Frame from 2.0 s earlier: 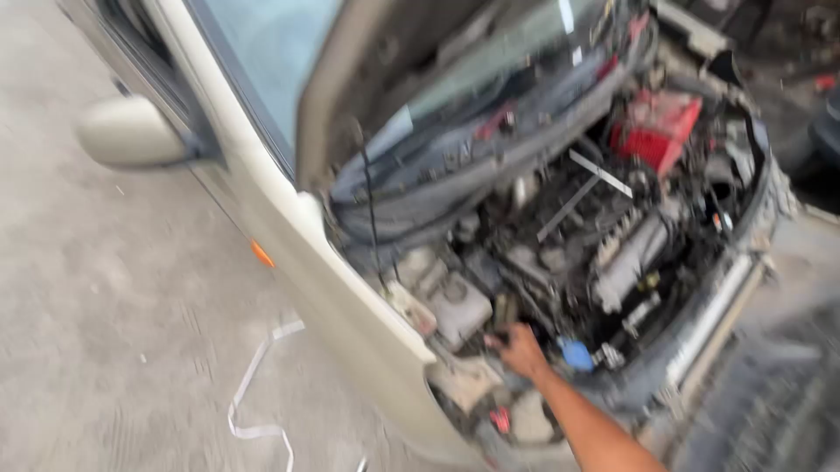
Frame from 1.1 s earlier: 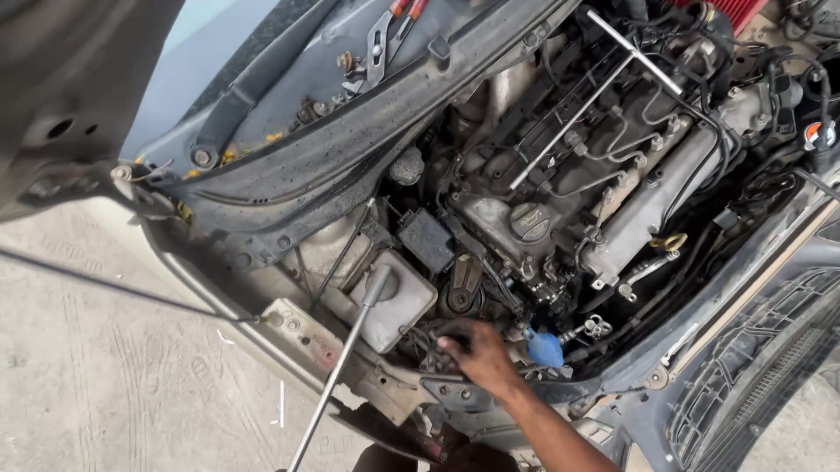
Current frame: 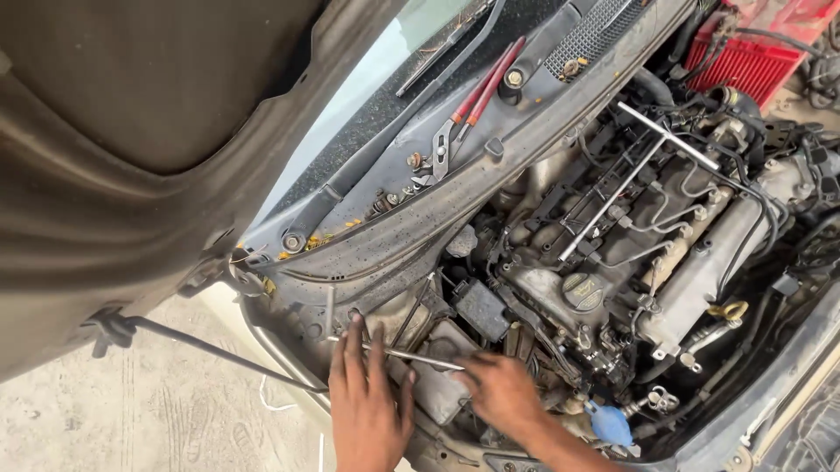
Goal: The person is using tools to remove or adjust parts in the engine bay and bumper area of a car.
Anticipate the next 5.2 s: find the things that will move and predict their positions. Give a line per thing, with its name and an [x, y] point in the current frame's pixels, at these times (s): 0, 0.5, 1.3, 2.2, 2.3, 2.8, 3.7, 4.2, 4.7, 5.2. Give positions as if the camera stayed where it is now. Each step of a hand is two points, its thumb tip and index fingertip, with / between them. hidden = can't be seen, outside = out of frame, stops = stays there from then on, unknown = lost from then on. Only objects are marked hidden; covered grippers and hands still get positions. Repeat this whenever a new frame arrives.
T-handle socket wrench: [617, 194] [617, 194] [612, 214] [553, 295] [544, 296] [545, 298] [522, 322] [518, 314] [515, 311] [520, 318]
L-shaped socket wrench: [398, 354] [367, 362] [378, 373] stops
left hand: [411, 369]/[371, 324] [404, 394]/[395, 360] [414, 409]/[419, 376] [478, 392]/[476, 394] [479, 390]/[475, 394] [462, 401]/[469, 393] [479, 386]/[483, 301] [474, 376]/[484, 300] [482, 343]/[480, 281] [515, 302]/[502, 230]
right hand: [459, 376]/[457, 361] [433, 387]/[427, 371] [601, 211]/[601, 217] [595, 218]/[585, 215] [584, 217]/[576, 218] [579, 229]/[580, 237] [555, 244]/[550, 261] [549, 235]/[551, 249] [539, 227]/[531, 244] [526, 235]/[539, 238]

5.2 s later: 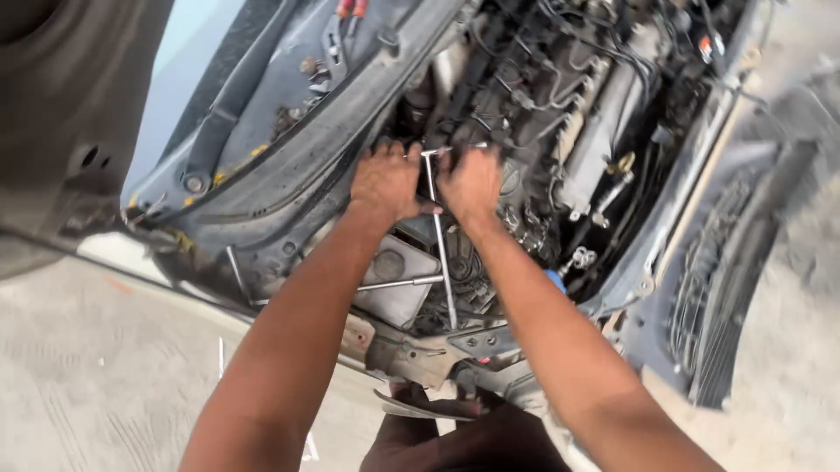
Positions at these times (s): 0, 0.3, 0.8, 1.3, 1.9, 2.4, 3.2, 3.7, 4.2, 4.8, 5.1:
T-handle socket wrench: [438, 233] [448, 240] [425, 252] [421, 232] [440, 224] [418, 227] [418, 234] [419, 239] [422, 240] [428, 242] [429, 246]
left hand: [437, 218]/[410, 144] [443, 211]/[405, 147] [413, 180]/[409, 167] [427, 205]/[404, 144] [424, 194]/[403, 155] [409, 113]/[398, 99] [443, 141]/[401, 134] [416, 150]/[401, 151] [424, 153]/[393, 146] [444, 155]/[403, 166] [444, 155]/[402, 152]
right hand: [437, 144]/[453, 145] [421, 145]/[419, 136] [416, 134]/[419, 123] [413, 133]/[413, 142] [413, 139]/[412, 140] [395, 129]/[398, 133] [411, 174]/[410, 145] [421, 177]/[429, 168] [422, 175]/[429, 168] [419, 160]/[421, 161] [413, 167]/[420, 166]

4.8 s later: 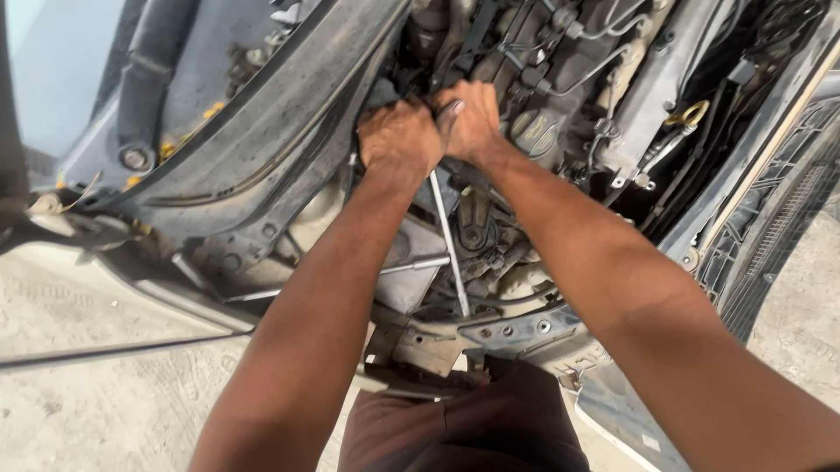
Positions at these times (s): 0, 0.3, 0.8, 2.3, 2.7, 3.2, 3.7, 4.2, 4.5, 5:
T-handle socket wrench: [442, 212] [443, 217] [447, 217] [456, 212] [451, 222] [460, 224] [461, 217] [472, 217] [471, 224] [505, 223]
left hand: [460, 111]/[412, 125] [460, 111]/[411, 108] [461, 119]/[412, 114] [465, 252]/[451, 245] [465, 238]/[443, 230] [461, 210]/[442, 194] [474, 247]/[453, 232] [459, 338]/[449, 330] [432, 338]/[430, 342] [429, 331]/[429, 340]
right hand: [431, 117]/[433, 118] [423, 126]/[432, 124] [434, 128]/[417, 105] [413, 138]/[439, 121] [417, 157]/[427, 139] [440, 133]/[435, 127] [472, 117]/[437, 137] [484, 116]/[461, 139] [474, 125]/[462, 145] [554, 128]/[517, 153]

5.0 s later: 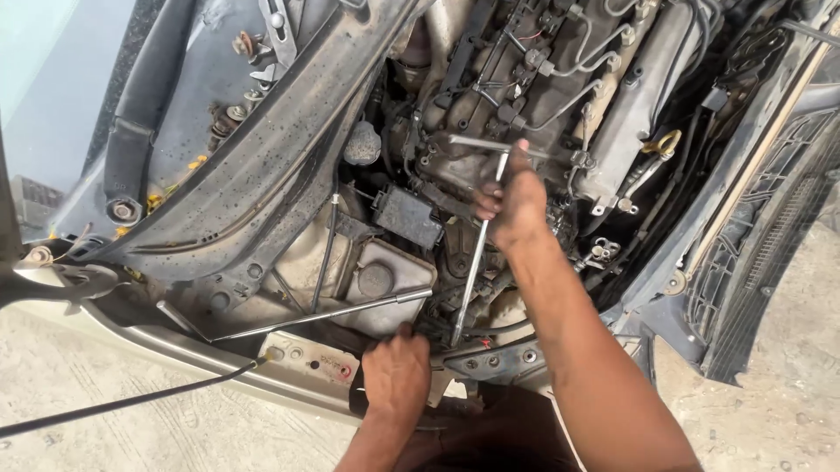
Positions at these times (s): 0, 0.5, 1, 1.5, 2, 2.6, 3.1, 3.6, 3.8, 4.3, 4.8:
T-handle socket wrench: [482, 239] [440, 254] [449, 243] [468, 241] [434, 244] [421, 245] [430, 245] [427, 236] [427, 230] [415, 234] [414, 222]
left hand: [412, 349]/[413, 359] [445, 333]/[442, 316] [459, 317]/[450, 314] [451, 331]/[445, 315] [457, 330]/[444, 320] [453, 329]/[439, 327] [454, 326]/[443, 323] [448, 304]/[440, 297] [455, 307]/[432, 307] [450, 292]/[429, 293] [435, 285]/[419, 285]
right hand: [524, 144]/[489, 170] [426, 160]/[426, 169] [413, 150]/[450, 131] [509, 141]/[479, 163] [439, 138]/[422, 179] [415, 137]/[397, 175] [415, 158]/[401, 177] [404, 153]/[398, 163] [405, 168]/[409, 162] [392, 196]/[392, 200] [396, 208]/[401, 202]

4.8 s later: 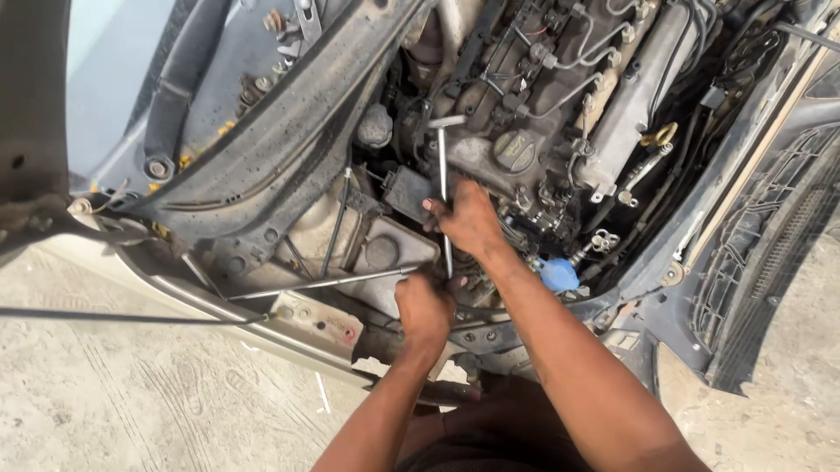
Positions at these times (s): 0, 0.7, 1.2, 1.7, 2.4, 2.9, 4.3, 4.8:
T-handle socket wrench: [445, 218] [434, 224] [442, 220] [432, 230] [445, 225] [458, 231] [452, 227] [448, 230]
left hand: [460, 281]/[444, 280] [444, 285]/[430, 284] [456, 290]/[442, 289] [452, 290]/[444, 278] [454, 288]/[446, 275] [459, 290]/[450, 280] [459, 281]/[451, 276] [451, 285]/[440, 267]
right hand: [429, 202]/[434, 198] [424, 202]/[429, 205] [415, 218]/[429, 204] [415, 220]/[408, 211] [452, 120]/[432, 140] [470, 123]/[458, 149] [463, 135]/[449, 151] [455, 134]/[441, 160]

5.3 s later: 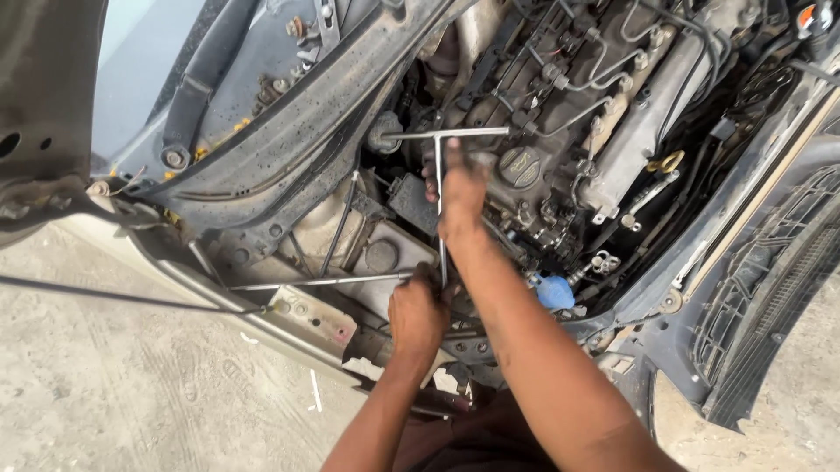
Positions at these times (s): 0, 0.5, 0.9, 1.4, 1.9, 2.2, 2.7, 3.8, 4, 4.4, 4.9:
T-handle socket wrench: [441, 226] [441, 224] [432, 225] [430, 226] [427, 229] [430, 227] [439, 226] [436, 220] [442, 180] [475, 175] [490, 196]
left hand: [455, 289]/[433, 284] [451, 286]/[438, 258] [443, 286]/[422, 253] [439, 281]/[420, 250] [441, 285]/[419, 249] [415, 308]/[411, 286] [408, 326]/[409, 328] [428, 325]/[415, 308] [427, 322]/[424, 306] [443, 315]/[434, 314] [446, 333]/[435, 311]
right hand: [452, 143]/[429, 160] [434, 166]/[421, 164] [420, 199]/[423, 183] [419, 206]/[429, 183] [417, 218]/[425, 194] [421, 219]/[426, 195] [427, 216]/[437, 193] [426, 211]/[424, 193] [430, 171]/[429, 156] [470, 141]/[470, 125] [494, 150]/[490, 140]

